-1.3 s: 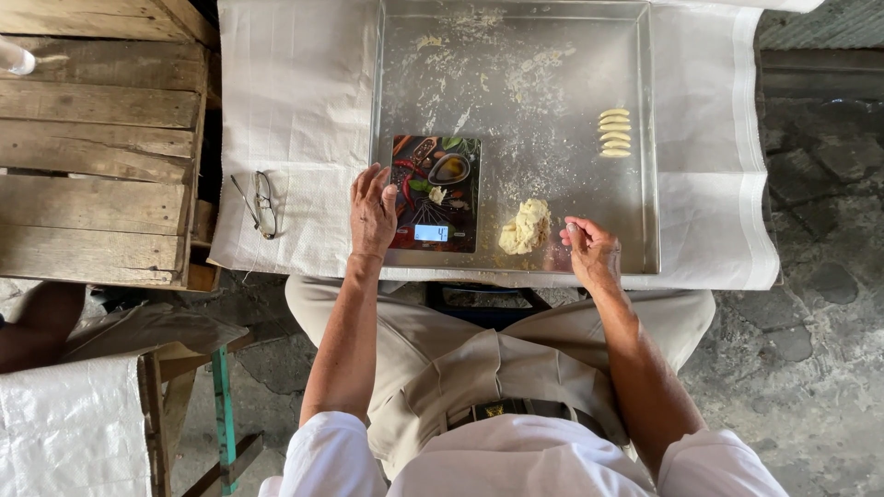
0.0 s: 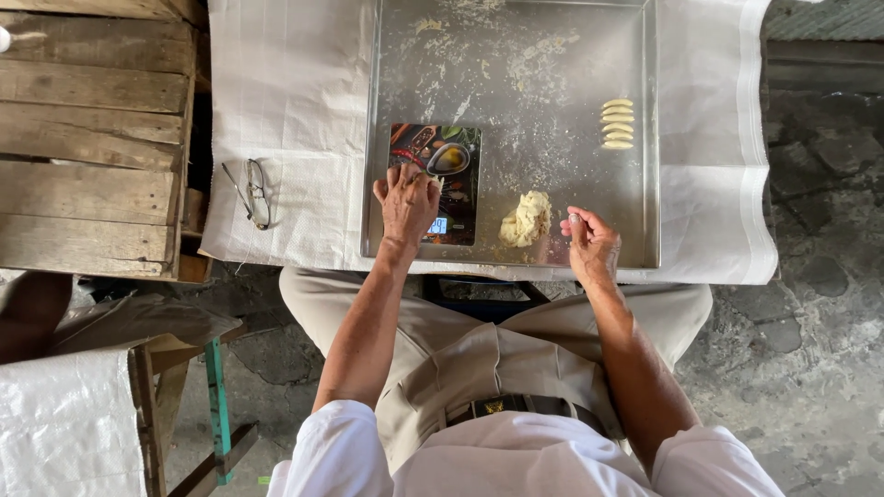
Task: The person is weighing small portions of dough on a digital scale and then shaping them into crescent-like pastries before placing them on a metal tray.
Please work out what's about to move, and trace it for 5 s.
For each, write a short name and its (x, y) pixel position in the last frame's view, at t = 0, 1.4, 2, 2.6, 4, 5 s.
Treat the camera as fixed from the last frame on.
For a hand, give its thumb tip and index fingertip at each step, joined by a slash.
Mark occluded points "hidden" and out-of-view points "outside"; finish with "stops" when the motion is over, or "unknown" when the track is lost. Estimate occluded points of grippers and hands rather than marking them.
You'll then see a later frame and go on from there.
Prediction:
small piece of pale dough: (437, 184) (437, 184) (437, 184) (437, 184) (436, 182) (528, 229)
left hand: (433, 185)/(428, 190) (384, 178)/(388, 163) (403, 187)/(395, 162) (398, 187)/(391, 160) (444, 186)/(427, 172) (524, 229)/(527, 225)
right hand: (574, 217)/(568, 207) (578, 214)/(572, 206) (578, 214)/(572, 205) (577, 215)/(572, 207) (578, 214)/(572, 206) (528, 229)/(530, 227)

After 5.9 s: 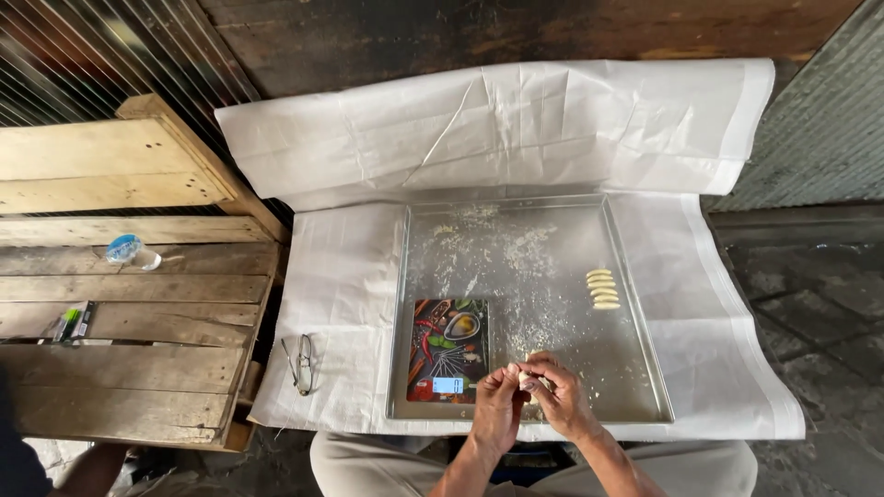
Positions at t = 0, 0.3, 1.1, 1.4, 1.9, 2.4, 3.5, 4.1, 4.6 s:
small piece of pale dough: (525, 378) (540, 375) (522, 371) (524, 366) (537, 364) (529, 363) (535, 358) (528, 347) (536, 353)
left hand: (519, 369)/(525, 379) (531, 380)/(540, 382) (519, 369)/(524, 365) (517, 361)/(528, 369) (537, 368)/(545, 361) (525, 362)/(532, 364) (527, 360)/(536, 355) (525, 351)/(529, 353) (525, 353)/(529, 364)
right hand: (524, 381)/(517, 366) (543, 373)/(540, 370) (529, 376)/(524, 362) (533, 362)/(529, 361) (540, 364)/(528, 368) (534, 374)/(529, 359) (542, 360)/(535, 358) (532, 347)/(526, 348) (533, 351)/(528, 367)

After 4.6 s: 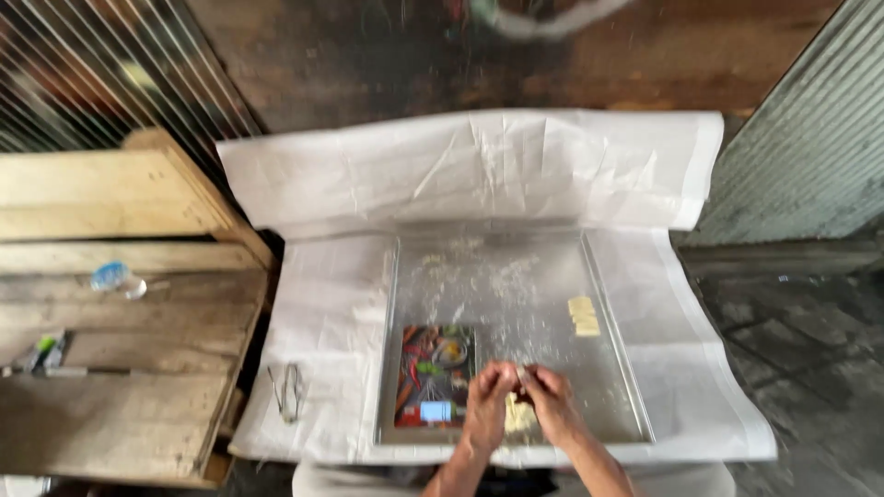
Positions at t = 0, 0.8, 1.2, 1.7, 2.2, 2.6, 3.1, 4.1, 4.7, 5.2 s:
small piece of pale dough: (521, 371) (526, 385) (510, 369) (513, 362) (531, 388) (523, 387) (513, 385) hidden (523, 371) (514, 389)
left hand: (510, 372)/(514, 383) (525, 390)/(531, 379) (508, 366)/(517, 373) (511, 368)/(514, 365) (534, 401)/(536, 382) (516, 387)/(521, 385) (512, 387)/(515, 384) (512, 371)/(520, 364) (515, 379)/(521, 364) (508, 389)/(510, 407)
right hand: (518, 372)/(514, 387) (524, 384)/(523, 387) (514, 375)/(510, 370) (520, 369)/(515, 358) (531, 388)/(543, 379) (522, 380)/(520, 388) (517, 388)/(512, 382) (517, 377)/(507, 370) (523, 373)/(523, 367) (508, 405)/(502, 375)

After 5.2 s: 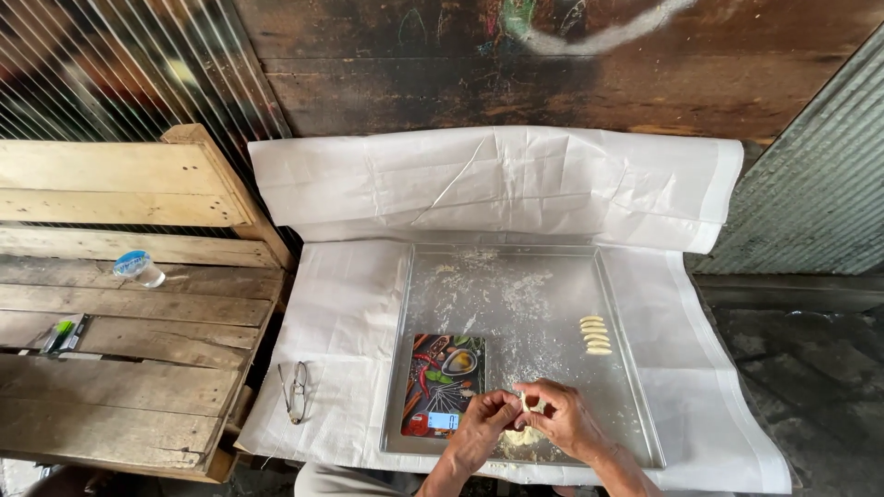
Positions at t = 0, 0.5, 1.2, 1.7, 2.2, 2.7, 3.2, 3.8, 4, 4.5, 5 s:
small piece of pale dough: (526, 402) (526, 363) (522, 334) (517, 341) (529, 346) (542, 360) (530, 364) (526, 371) (518, 374) (514, 371) (521, 377)
left hand: (521, 401)/(523, 419) (525, 373)/(531, 362) (523, 336)/(522, 334) (523, 346)/(521, 335) (522, 342)/(524, 349) (544, 364)/(544, 351) (537, 354)/(537, 360) (529, 373)/(532, 362) (519, 368)/(521, 367) (516, 374)/(516, 361) (521, 378)/(515, 364)
right hand: (518, 418)/(515, 388) (534, 365)/(528, 376) (527, 347)/(525, 337) (524, 351)/(523, 341) (537, 350)/(535, 339) (547, 354)/(539, 352) (533, 370)/(532, 359) (531, 370)/(527, 375) (524, 381)/(519, 378) (519, 371)/(517, 372) (527, 369)/(518, 372)

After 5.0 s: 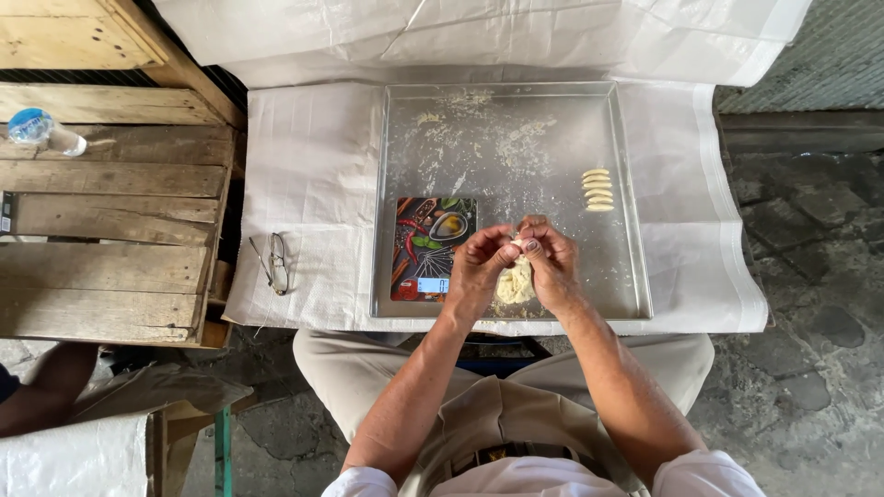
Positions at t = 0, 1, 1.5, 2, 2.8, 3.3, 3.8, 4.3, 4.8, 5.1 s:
small piece of pale dough: (521, 243) (514, 250) (511, 254) (510, 260) hidden hidden hidden hidden hidden hidden
left hand: (521, 245)/(514, 229) (509, 247)/(517, 246) (508, 249)/(513, 247) (500, 253)/(517, 276) (513, 264)/(524, 255) (491, 305)/(492, 232) (480, 246)/(545, 184) (483, 288)/(475, 188) (491, 184)/(543, 133) (469, 205)/(491, 135)
right hand: (527, 235)/(518, 237) (520, 248)/(519, 243) (515, 255)/(511, 251) (516, 255)/(506, 256) (516, 279)/(511, 269) (504, 278)/(521, 226) (549, 217)/(563, 157) (528, 236)/(540, 167) (575, 174)/(575, 105) (563, 178)/(556, 120)

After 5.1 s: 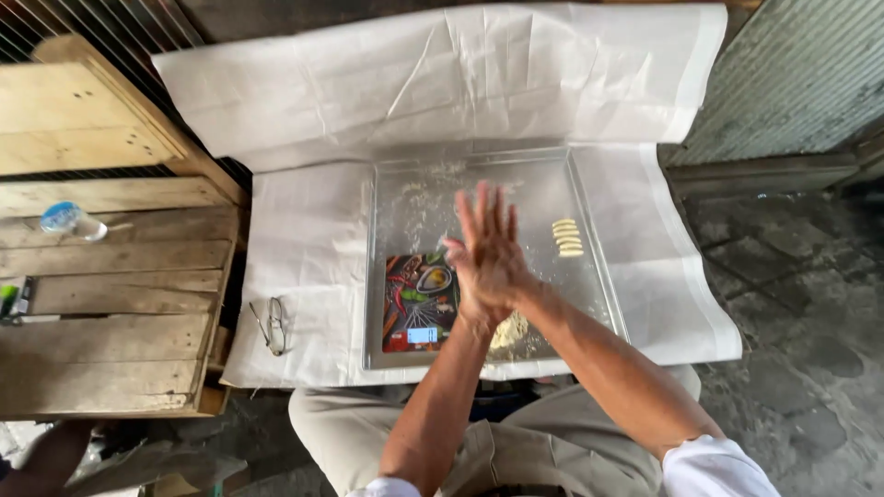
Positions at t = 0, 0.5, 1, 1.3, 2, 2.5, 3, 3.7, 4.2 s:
small piece of pale dough: hidden (472, 272) (500, 263) (516, 268) (559, 262) (581, 258) stops
left hand: (439, 251)/(454, 193) (413, 242)/(453, 202) (470, 251)/(503, 248) (505, 267)/(516, 259) (545, 296)/(548, 286) (496, 315)/(499, 304) (487, 329)/(489, 320) (483, 332)/(487, 325) (497, 324)/(494, 301)
right hand: (516, 223)/(508, 177) (509, 218)/(484, 208) (513, 270)/(512, 265) (522, 278)/(521, 271) (553, 295)/(548, 290) (590, 263)/(590, 258) (584, 266)/(585, 260) (584, 263)/(585, 260) (558, 268)/(558, 266)

